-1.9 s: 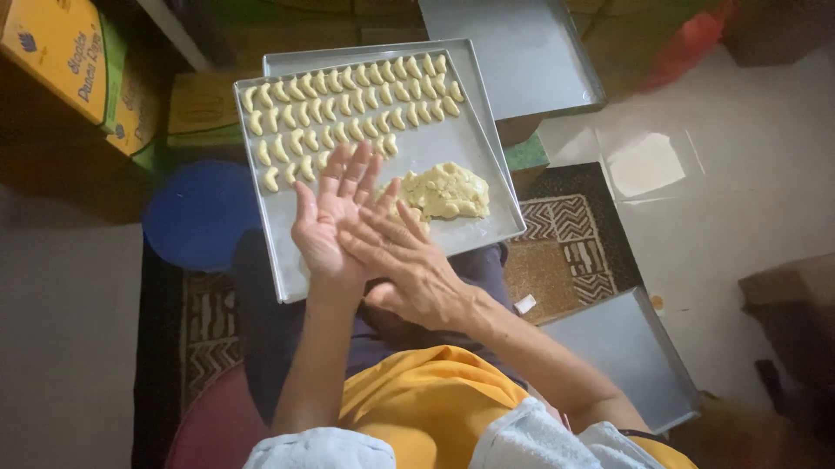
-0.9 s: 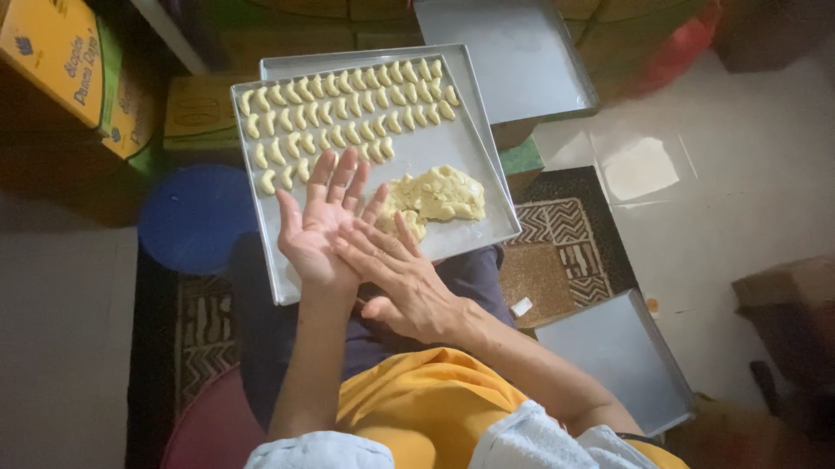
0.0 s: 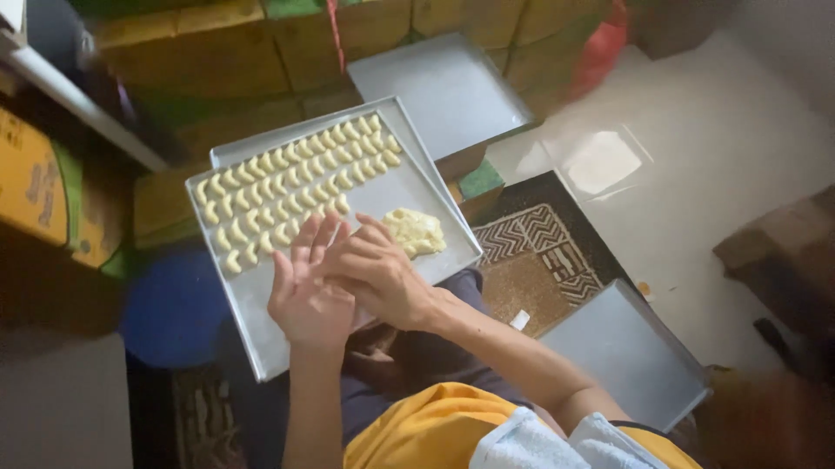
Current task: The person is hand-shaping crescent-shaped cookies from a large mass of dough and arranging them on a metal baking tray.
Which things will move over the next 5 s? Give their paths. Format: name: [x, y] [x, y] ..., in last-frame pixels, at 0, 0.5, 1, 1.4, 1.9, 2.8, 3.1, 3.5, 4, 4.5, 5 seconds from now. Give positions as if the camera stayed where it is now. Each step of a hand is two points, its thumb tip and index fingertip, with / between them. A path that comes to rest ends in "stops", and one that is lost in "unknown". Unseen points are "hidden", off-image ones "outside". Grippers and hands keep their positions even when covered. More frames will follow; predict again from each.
small crescent dough piece: [319, 296] [329, 278] [340, 260] [333, 265] [323, 272] [325, 270] [334, 269] [331, 273] hidden hidden hidden
left hand: [274, 250]/[314, 217] [336, 261]/[337, 249] [310, 254]/[341, 251] [318, 260]/[340, 273] [312, 270]/[333, 276] [318, 269]/[313, 259] [330, 270]/[325, 260] [328, 273]/[319, 263] [328, 265]/[333, 263] [312, 267]/[344, 277] [314, 277]/[345, 268]
right hand: [325, 281]/[312, 276] [337, 255]/[329, 252] [324, 266]/[318, 251] [320, 283]/[314, 266] [324, 282]/[316, 262] [344, 254]/[342, 258] [331, 279]/[325, 264] [344, 256]/[343, 258] [332, 284]/[320, 274] [336, 285]/[322, 274] [334, 291]/[325, 276]

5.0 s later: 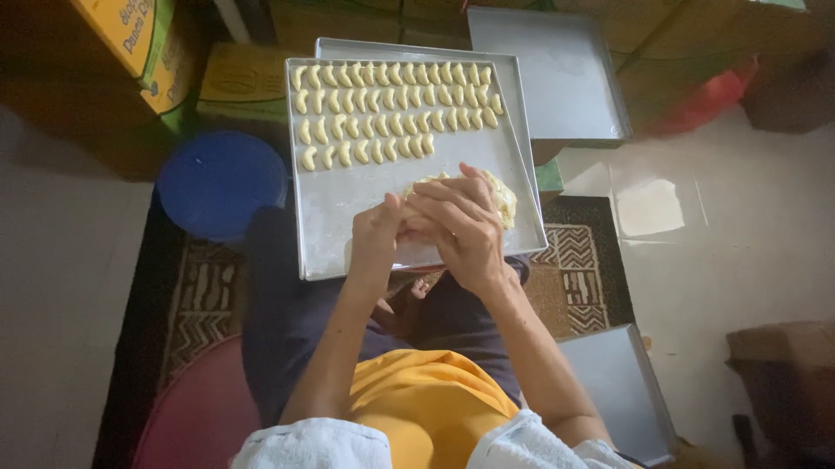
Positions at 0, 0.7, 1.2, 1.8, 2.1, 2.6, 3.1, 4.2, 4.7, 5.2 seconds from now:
small crescent dough piece: hidden hidden hidden [375, 230] [373, 233] [385, 228] [414, 206] [446, 146] [442, 138] [444, 139]
left hand: [392, 200]/[418, 205] [309, 175]/[370, 141] [311, 176]/[376, 144] [322, 182]/[387, 149] [327, 186]/[389, 155] [342, 185]/[389, 155] [404, 198]/[414, 199] [390, 196]/[402, 192] stops
right hand: [414, 221]/[410, 202] [381, 300]/[354, 234] [391, 296]/[362, 231] [399, 289]/[374, 205] [400, 287]/[368, 212] [394, 239]/[390, 216] [417, 207]/[416, 195] [446, 137]/[437, 132] [428, 149]/[435, 137] [430, 150]/[438, 142]

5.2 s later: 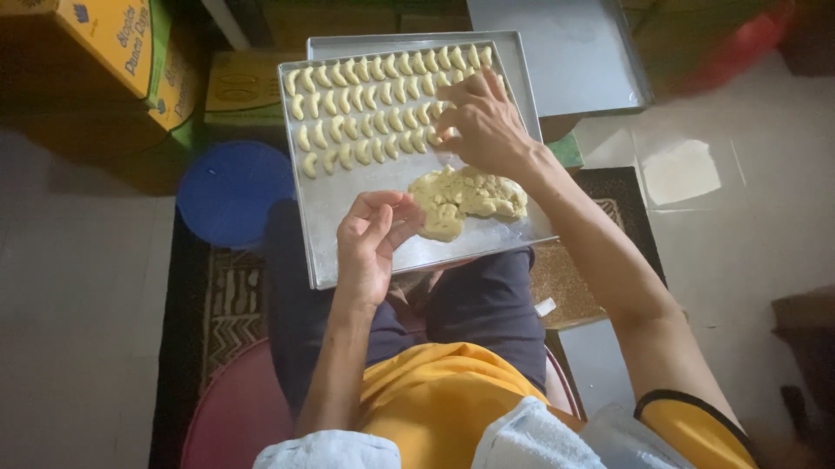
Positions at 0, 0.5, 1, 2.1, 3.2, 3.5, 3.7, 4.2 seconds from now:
left hand: [393, 205]/[403, 198] [393, 206]/[403, 199] [393, 206]/[401, 198] [378, 210]/[382, 198] [384, 208]/[386, 198] [404, 212]/[405, 204] [414, 212]/[413, 202] [425, 215]/[421, 201]
right hand: [434, 147]/[441, 138] [434, 146]/[433, 133] [450, 138]/[453, 135] [424, 247]/[429, 209] [435, 208]/[430, 195] [448, 200]/[433, 188] [439, 209]/[429, 199] [440, 203]/[432, 202]

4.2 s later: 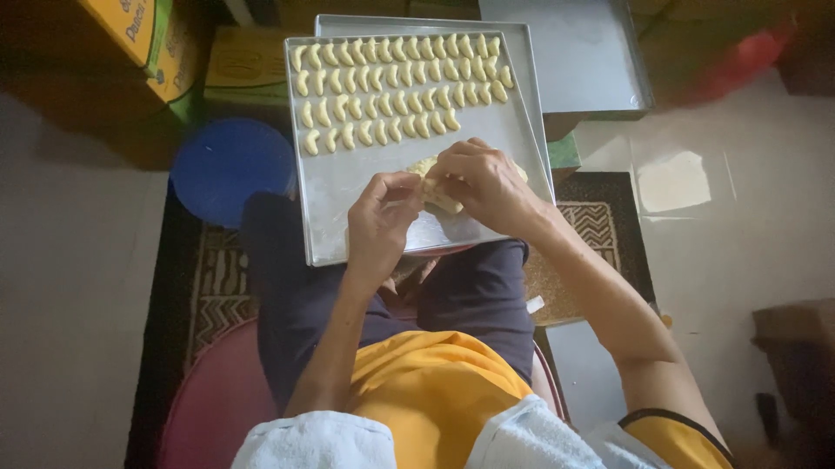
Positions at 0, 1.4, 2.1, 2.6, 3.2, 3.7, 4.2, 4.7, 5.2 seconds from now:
left hand: [425, 194]/[421, 180] [419, 177]/[418, 171] [415, 181]/[410, 168] [408, 179]/[405, 167] [406, 174]/[413, 166] [400, 168]/[417, 190] [395, 168]/[422, 189] [389, 165]/[408, 185] [394, 131]/[410, 154]
right hand: [439, 184]/[431, 182] [428, 189]/[426, 172] [419, 188]/[416, 186] [429, 189]/[428, 185] [413, 189]/[407, 179] [413, 191]/[402, 182] [410, 193]/[398, 175] [400, 187]/[386, 166] [399, 149]/[390, 132]

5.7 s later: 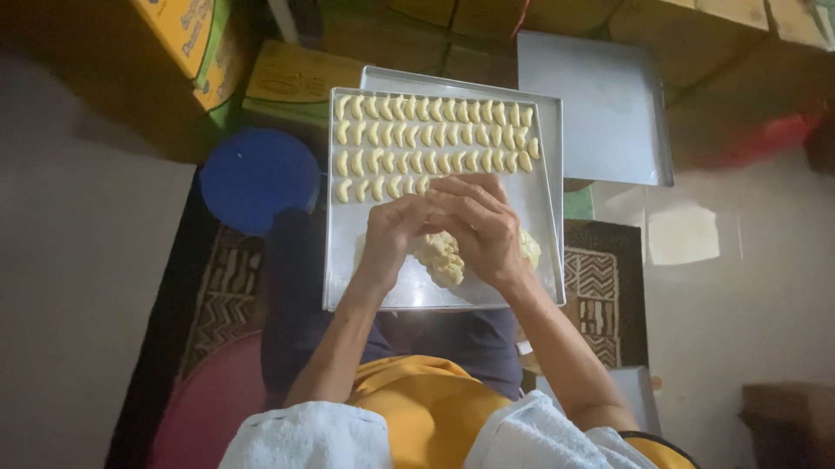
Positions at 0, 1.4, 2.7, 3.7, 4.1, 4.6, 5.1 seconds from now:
small crescent dough piece: hidden [392, 261] [491, 189] [490, 183] [491, 187] [491, 195] [491, 195]
left hand: [428, 191]/[449, 210] [345, 210]/[401, 179] [411, 244]/[417, 225] [410, 246]/[415, 237] [403, 243]/[407, 234] [404, 244]/[409, 232] [416, 252]/[422, 241]
right hand: [429, 215]/[426, 195] [408, 277]/[404, 234] [504, 180]/[496, 175] [492, 186]/[488, 176] [491, 189]/[490, 171] [443, 273]/[441, 260] [446, 270]/[443, 271]

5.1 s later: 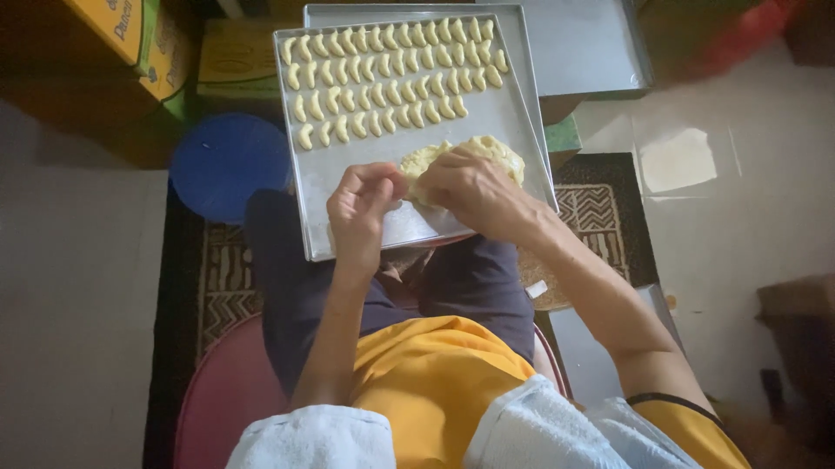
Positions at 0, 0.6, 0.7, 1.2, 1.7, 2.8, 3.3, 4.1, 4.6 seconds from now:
small dough piece: hidden [430, 174] [430, 174] hidden hidden [414, 166] [394, 171] [405, 174] [408, 175]
left hand: [389, 180]/[394, 167] [423, 195]/[432, 184] [423, 193]/[431, 184] [424, 200]/[427, 197] [426, 180]/[427, 155] [409, 171]/[408, 170] [396, 170]/[396, 158] [403, 171]/[403, 154] [417, 176]/[410, 155]
right hand: [425, 196]/[423, 198] [436, 180]/[427, 171] [438, 175]/[429, 165] [448, 167]/[439, 154] [428, 163]/[425, 148] [415, 175]/[407, 151] [424, 192]/[426, 180] [435, 168]/[428, 161] [419, 180]/[413, 170]

